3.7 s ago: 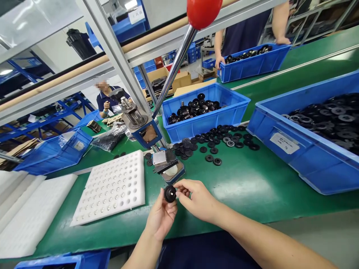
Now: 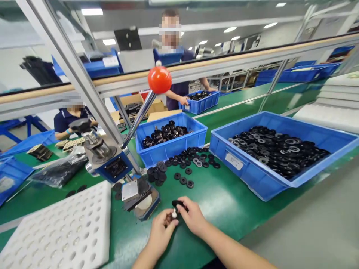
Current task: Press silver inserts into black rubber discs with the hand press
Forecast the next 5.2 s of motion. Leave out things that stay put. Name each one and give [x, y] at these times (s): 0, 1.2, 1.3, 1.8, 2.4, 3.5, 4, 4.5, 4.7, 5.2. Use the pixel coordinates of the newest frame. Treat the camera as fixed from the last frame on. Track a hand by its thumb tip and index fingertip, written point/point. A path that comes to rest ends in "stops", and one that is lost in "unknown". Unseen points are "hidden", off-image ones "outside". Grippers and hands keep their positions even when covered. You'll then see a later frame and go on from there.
silver insert: [174, 214] [170, 206] [168, 206] [169, 209] [168, 210] [167, 215] [170, 219] stops
black rubber disc: [178, 204] [170, 207] [168, 207] [168, 210] [168, 211] [167, 216] [169, 219] stops
small black ring disc: [190, 184] [190, 184] [190, 184] [181, 201] [178, 204] [179, 210] [154, 216] [159, 217] [157, 215] [162, 213]
left hand: [177, 219]/[175, 214] [172, 211]/[173, 208] [169, 210]/[171, 207] [174, 212]/[172, 214] [172, 214]/[172, 215] [172, 214]/[173, 219] [174, 220]/[173, 226] [174, 222]/[176, 222] [173, 223]/[176, 224] [174, 222]/[174, 227]
right hand: [179, 203]/[176, 203] [182, 203]/[180, 187] [186, 198]/[184, 184] [186, 198]/[183, 193] [183, 205]/[186, 195] [183, 201]/[183, 199] [169, 225]/[167, 214] [169, 228]/[168, 216] [168, 227]/[167, 214] [169, 224]/[167, 212]

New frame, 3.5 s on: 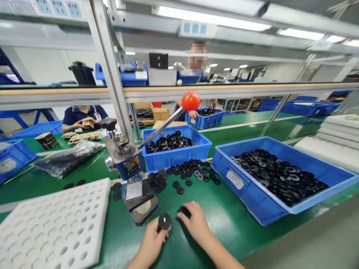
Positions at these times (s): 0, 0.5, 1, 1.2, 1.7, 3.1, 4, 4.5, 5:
silver insert: [164, 220] [167, 225] [168, 227] [167, 228] [167, 226] [172, 227] [163, 226] [166, 228] [166, 227]
black rubber disc: [164, 221] [165, 225] [166, 228] [166, 228] [167, 226] [171, 227] [162, 226] [165, 228] [165, 226]
small black ring disc: [185, 212] [166, 211] [167, 214] [166, 212] [170, 211] [153, 214] [163, 211] [166, 209] [166, 216]
left hand: [170, 220]/[169, 226] [170, 227]/[169, 233] [171, 229]/[173, 229] [170, 230]/[172, 232] [170, 229]/[170, 234] [169, 231]/[172, 231] [167, 227]/[170, 225] [168, 227]/[173, 224] [168, 228]/[173, 228]
right hand: [181, 210]/[182, 207] [166, 231]/[165, 219] [166, 233]/[166, 221] [166, 232]/[166, 219] [167, 229]/[166, 217] [174, 230]/[173, 221] [164, 230]/[161, 222] [166, 232]/[164, 222] [168, 229]/[164, 223]

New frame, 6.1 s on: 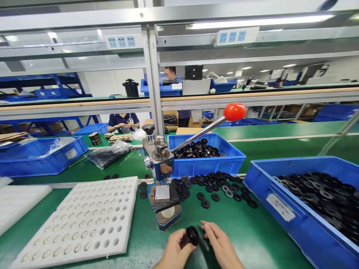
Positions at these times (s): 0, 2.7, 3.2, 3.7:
silver insert: [192, 235] [197, 241] [193, 243] [187, 246]
black rubber disc: [191, 236] [196, 242] [192, 247] [187, 246]
small black ring disc: [194, 235] [200, 239] [196, 241] [190, 245]
left hand: [196, 245]/[193, 241] [198, 258]/[196, 250] [199, 260]/[198, 251] [186, 244]/[182, 238]

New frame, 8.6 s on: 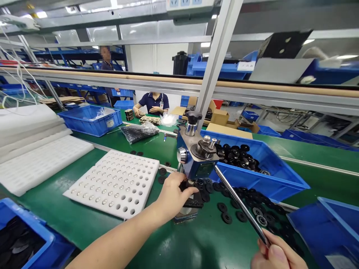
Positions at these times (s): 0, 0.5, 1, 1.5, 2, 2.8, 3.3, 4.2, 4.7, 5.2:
press lever with red knob: [270, 187] [314, 142] stops
silver insert: hidden [178, 216] [165, 230] [181, 244] [190, 260] hidden hidden hidden hidden hidden
black rubber disc: [186, 185] [177, 216] [164, 231] [179, 245] [187, 260] outside hidden hidden hidden hidden
small black ring disc: hidden [181, 217] [166, 229] [182, 245] [191, 261] outside hidden hidden hidden hidden
left hand: [194, 188]/[189, 188] [177, 211]/[175, 209] [161, 229]/[163, 235] [172, 228]/[168, 263] [185, 240]/[178, 267] outside/[195, 268] [185, 264]/[193, 250] [127, 192]/[123, 186] [122, 195]/[122, 191] [125, 191]/[121, 185]

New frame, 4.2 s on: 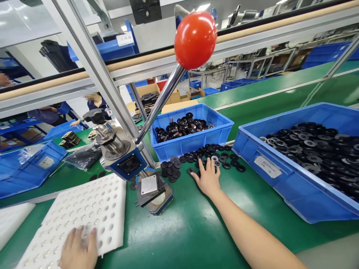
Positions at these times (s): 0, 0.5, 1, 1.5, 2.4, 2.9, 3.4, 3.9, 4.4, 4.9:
silver insert: hidden hidden hidden hidden [113, 222] [179, 221] [188, 217] [188, 218] [185, 215] [183, 217]
black rubber disc: hidden hidden hidden [181, 181] [185, 180] [190, 193] [195, 209] [189, 215] [186, 210] [183, 214]
left hand: [90, 229]/[86, 225] [86, 237]/[87, 231] [87, 230]/[82, 226] [100, 208]/[98, 210] [105, 216]/[110, 219] [182, 211]/[179, 207] [190, 228]/[190, 215] [189, 225]/[191, 221] [189, 220]/[189, 216] [188, 219]/[184, 218]
right hand: [191, 172]/[198, 160] [175, 195]/[174, 179] [173, 193]/[174, 180] [183, 182]/[178, 182] [180, 181]/[182, 181] unknown

